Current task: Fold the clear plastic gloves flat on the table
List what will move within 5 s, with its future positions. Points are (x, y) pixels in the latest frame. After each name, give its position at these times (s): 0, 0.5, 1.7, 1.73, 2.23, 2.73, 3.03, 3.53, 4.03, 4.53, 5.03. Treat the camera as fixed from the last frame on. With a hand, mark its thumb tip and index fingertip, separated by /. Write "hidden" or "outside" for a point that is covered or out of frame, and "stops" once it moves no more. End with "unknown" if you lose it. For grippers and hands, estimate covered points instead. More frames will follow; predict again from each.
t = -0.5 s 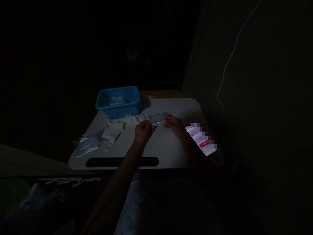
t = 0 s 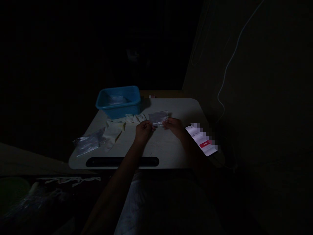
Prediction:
folded clear plastic glove: (158, 119) (158, 119) (160, 121) (160, 122) (160, 122) (155, 118) (137, 96) (115, 95) (119, 100) (119, 102) (121, 103)
left hand: (153, 124)/(152, 125) (153, 123)/(152, 124) (154, 126)/(154, 129) (155, 127)/(154, 129) (154, 126)/(153, 128) (148, 119)/(148, 121) (121, 104)/(122, 106) (96, 94)/(100, 96) (111, 104)/(115, 101) (115, 105)/(116, 103) (115, 106)/(116, 104)

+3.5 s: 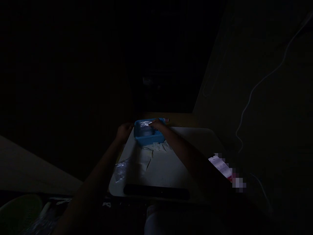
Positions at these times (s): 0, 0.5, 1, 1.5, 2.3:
left hand: (133, 126)/(135, 126) (140, 131)/(143, 129) (142, 132)/(142, 129) (143, 133)/(143, 131) (132, 153)/(129, 147)
right hand: (149, 126)/(151, 126) (149, 128)/(151, 128) (147, 130)/(147, 128) (148, 131)/(148, 130) (172, 149)/(168, 145)

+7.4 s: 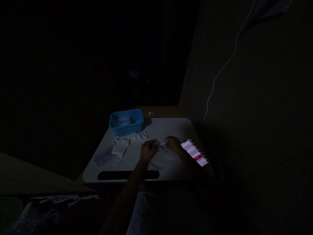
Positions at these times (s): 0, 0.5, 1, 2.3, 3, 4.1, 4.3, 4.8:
clear plastic glove: (162, 153) (163, 152) (162, 147) (160, 143) stops
left hand: (155, 144)/(156, 143) (154, 151)/(154, 145) (149, 134)/(148, 138) (154, 149)/(155, 143) (149, 145)/(151, 146) (146, 146)/(145, 140) (146, 146)/(143, 137) (148, 145)/(147, 143)
right hand: (166, 144)/(164, 141) (170, 139)/(168, 140) (168, 133)/(166, 129) (164, 149)/(162, 143) (166, 149)/(163, 144) (163, 150)/(162, 143) stops

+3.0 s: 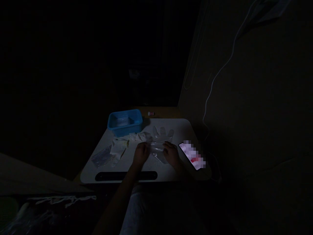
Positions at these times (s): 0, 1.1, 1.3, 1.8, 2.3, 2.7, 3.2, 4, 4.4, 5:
left hand: (147, 145)/(149, 147) (144, 147)/(143, 141) (145, 147)/(141, 137) (146, 146)/(146, 144) (145, 147)/(146, 145) (147, 146)/(147, 145) (150, 147)/(148, 145) (145, 147)/(145, 144) (143, 146)/(144, 144) (147, 147)/(147, 142)

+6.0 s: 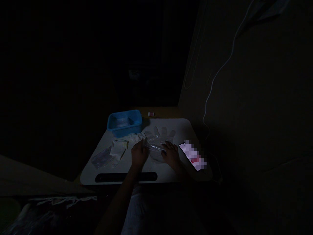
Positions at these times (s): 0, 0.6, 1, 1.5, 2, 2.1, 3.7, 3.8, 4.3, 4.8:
right hand: (163, 151)/(161, 145) (161, 152)/(161, 143) (163, 151)/(162, 143) (165, 150)/(165, 141) (160, 151)/(159, 144) (160, 151)/(159, 145) (171, 137)/(172, 133) (170, 138)/(170, 134) (168, 148)/(162, 143) (166, 150)/(160, 146)

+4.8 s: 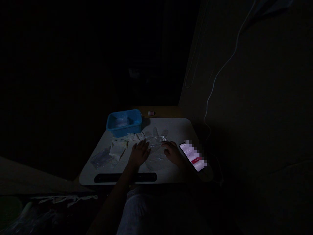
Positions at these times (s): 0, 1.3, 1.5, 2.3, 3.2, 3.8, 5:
left hand: (149, 150)/(149, 143) (160, 148)/(162, 142) (160, 149)/(161, 143) (159, 148)/(159, 145) (159, 149)/(160, 143) stops
right hand: (166, 150)/(160, 146) (169, 148)/(164, 146) (171, 146)/(167, 141) (167, 146)/(165, 140) (165, 147)/(162, 142) (166, 147)/(164, 143) (171, 153)/(168, 147)

